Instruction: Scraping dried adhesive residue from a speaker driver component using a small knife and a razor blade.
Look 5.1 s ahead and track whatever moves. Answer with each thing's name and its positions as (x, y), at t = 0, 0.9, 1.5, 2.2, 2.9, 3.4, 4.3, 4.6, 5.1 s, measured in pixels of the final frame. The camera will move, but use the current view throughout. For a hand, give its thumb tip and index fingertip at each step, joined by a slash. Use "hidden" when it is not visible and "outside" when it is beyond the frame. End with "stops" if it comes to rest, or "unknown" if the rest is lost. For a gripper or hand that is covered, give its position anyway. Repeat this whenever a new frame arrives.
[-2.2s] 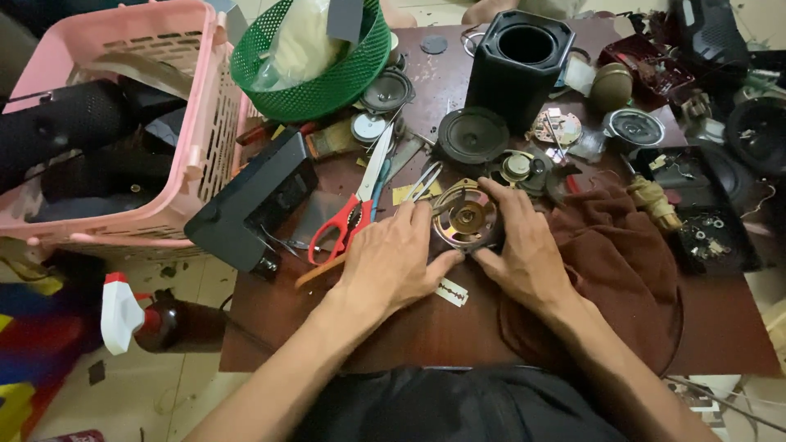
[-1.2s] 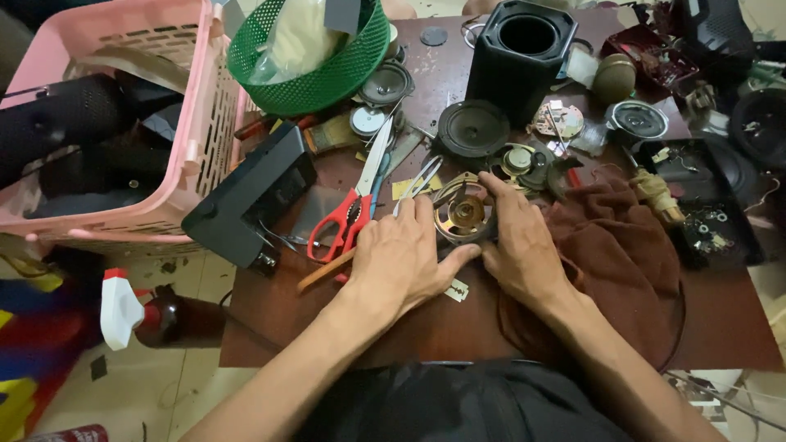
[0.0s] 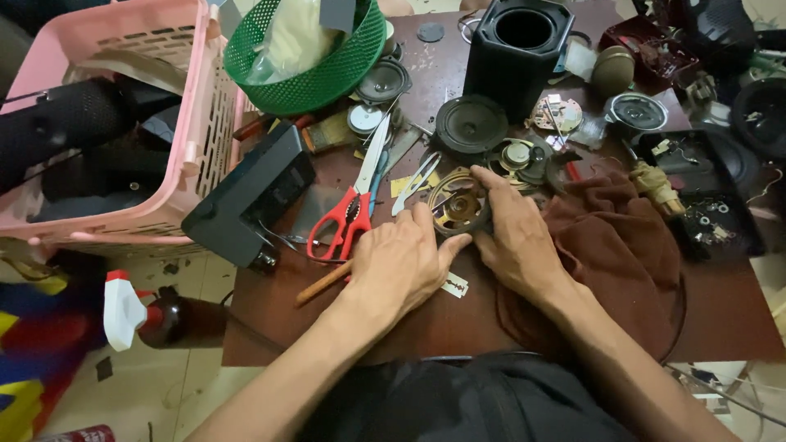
wooden-handled knife: (341, 273) (340, 266) (340, 271) (342, 267) (340, 274) (337, 272) (415, 215) (391, 289) (349, 254)
left hand: (463, 234)/(420, 230) (463, 235)/(418, 228) (459, 236)/(421, 235) (456, 231)/(422, 228) (448, 237)/(420, 238) (438, 236)/(422, 237) (401, 224)/(413, 221) (400, 228)/(408, 219) (394, 216)/(398, 186)
right hand: (482, 236)/(474, 164) (483, 236)/(472, 164) (480, 234)/(473, 165) (481, 229)/(475, 164) (481, 233)/(481, 174) (469, 226)/(484, 176) (441, 239)/(488, 176) (445, 229)/(476, 173) (489, 227)/(487, 189)

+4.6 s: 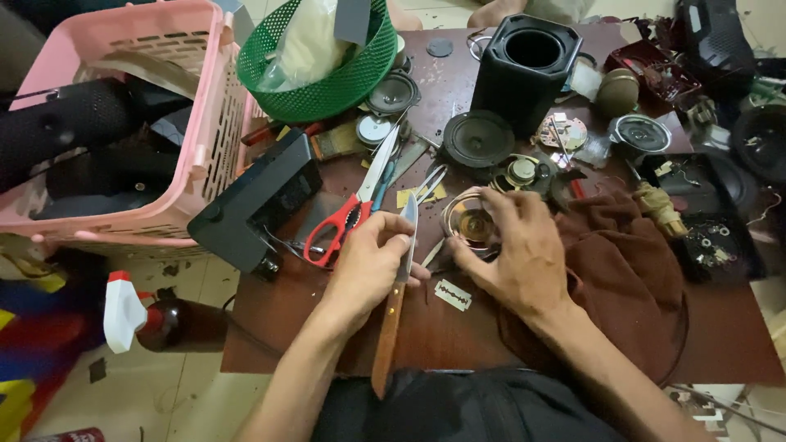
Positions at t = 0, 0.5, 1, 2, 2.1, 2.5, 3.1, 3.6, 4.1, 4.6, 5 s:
wooden-handled knife: (395, 301) (355, 264) (377, 286) (419, 303) (447, 308) (473, 318) (473, 313) (461, 309) (459, 306) (444, 279) (443, 283)
brass-colored open speaker frame: (473, 223) (467, 229) (468, 235) (464, 225) (463, 224) (461, 224) (459, 222) (460, 222) (460, 222) (464, 204) (464, 203)
left hand: (407, 240)/(414, 231) (401, 228)/(406, 198) (459, 244)/(459, 239) (472, 240)/(469, 234) (480, 251)/(473, 224) (491, 263)/(497, 244) (486, 257)/(493, 240) (481, 255)/(495, 239) (480, 263)/(491, 241) (485, 224)/(493, 215) (483, 235)/(491, 227)
right hand: (450, 242)/(483, 188) (495, 242)/(493, 204) (459, 274)/(486, 188) (472, 261)/(492, 220) (473, 263)/(489, 222) (488, 257)/(490, 227) (491, 257)/(493, 231) (488, 258)/(494, 232) (487, 258)/(496, 234) (483, 234)/(496, 219) (489, 233)/(500, 219)

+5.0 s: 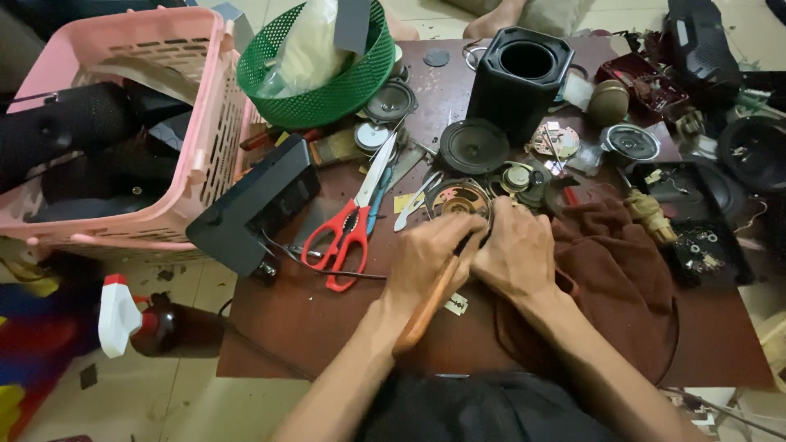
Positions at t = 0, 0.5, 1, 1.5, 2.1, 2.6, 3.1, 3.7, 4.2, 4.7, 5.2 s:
wooden-handled knife: (440, 287) (442, 285) (449, 291) (445, 274) (442, 285) (440, 288) (450, 280) (444, 289) (457, 277) (460, 283) (483, 272)
left hand: (479, 240)/(487, 232) (478, 228)/(487, 225) (478, 229)/(483, 227) (476, 218)/(482, 215) (481, 228)/(488, 225) (479, 226)/(485, 227) (485, 220)/(488, 219) (480, 225)/(486, 225) (479, 215)/(482, 212) (485, 220)/(491, 217) (494, 220)/(496, 215)
right hand: (485, 238)/(495, 224) (482, 237)/(493, 229) (484, 229)/(495, 231) (477, 222)/(493, 228) (484, 229)/(497, 225) (481, 232)/(494, 227) (478, 228)/(493, 226) (486, 224)/(494, 223) (478, 223)/(493, 228) (487, 228)/(494, 228) (489, 228)/(493, 224)

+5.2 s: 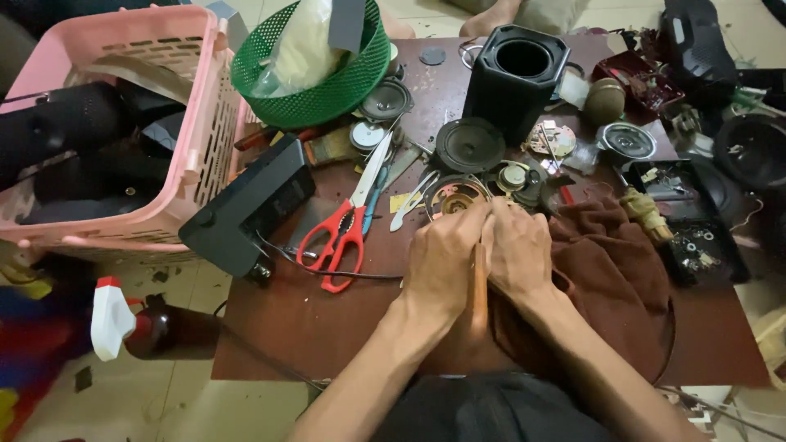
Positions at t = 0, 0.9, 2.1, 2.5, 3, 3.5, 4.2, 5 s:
wooden-handled knife: (479, 273) (550, 260) (544, 266) (546, 259) (540, 260) (492, 264) (507, 268) (494, 264)
left hand: (490, 220)/(492, 215) (503, 221)/(494, 213) (497, 225)/(498, 217) (498, 220)/(498, 214) (497, 218)/(496, 213) (488, 210)/(486, 203) (489, 223)/(489, 204) (489, 203)/(491, 195)
right hand: (485, 227)/(490, 224) (488, 244)/(498, 232) (507, 244)/(516, 235) (507, 241)/(516, 233) (487, 234)/(497, 225) (482, 236)/(493, 216) (492, 219)/(508, 222) (482, 228)/(494, 225)

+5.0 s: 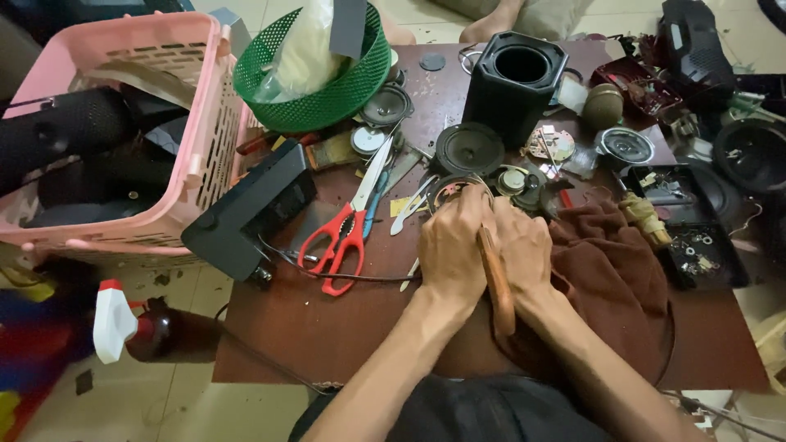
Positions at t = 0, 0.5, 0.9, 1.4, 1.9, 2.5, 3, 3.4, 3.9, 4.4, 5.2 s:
wooden-handled knife: (494, 266) (478, 267) (460, 282) (462, 284) (466, 263) (457, 265) (457, 254) (467, 254) (460, 255) (458, 251) (465, 269)
left hand: (489, 207)/(490, 199) (479, 204)/(483, 201) (485, 211)/(489, 205) (484, 208)/(488, 201) (473, 203)/(481, 198) (476, 202)/(481, 197) (470, 196)/(479, 195) (479, 200)/(483, 197) (480, 200)/(482, 196) (475, 195)/(481, 192) (485, 204)/(490, 201)

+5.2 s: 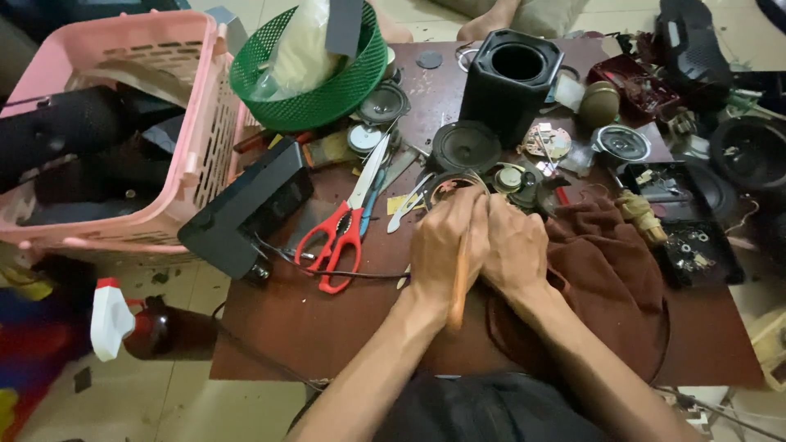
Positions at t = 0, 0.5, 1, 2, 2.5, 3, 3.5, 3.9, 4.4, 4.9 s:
wooden-handled knife: (462, 266) (455, 261) (470, 246) (461, 242) (443, 255) (453, 255) (391, 244) (406, 254) (432, 312) (427, 295)
left hand: (482, 202)/(486, 199) (473, 197)/(476, 194) (468, 191)/(475, 191) (467, 191)/(474, 188) (473, 196)/(478, 190) (470, 193)/(476, 191) (447, 184)/(449, 181) (465, 203)/(458, 197) (473, 244)/(470, 240) (474, 242)/(475, 239)
right hand: (479, 231)/(489, 224) (473, 230)/(490, 226) (472, 229)/(491, 226) (475, 235)/(489, 229) (479, 229)/(488, 224) (476, 232)/(488, 225) (452, 235)/(491, 228) (453, 242)/(489, 161) (466, 256)/(484, 182) (472, 256)/(478, 187)

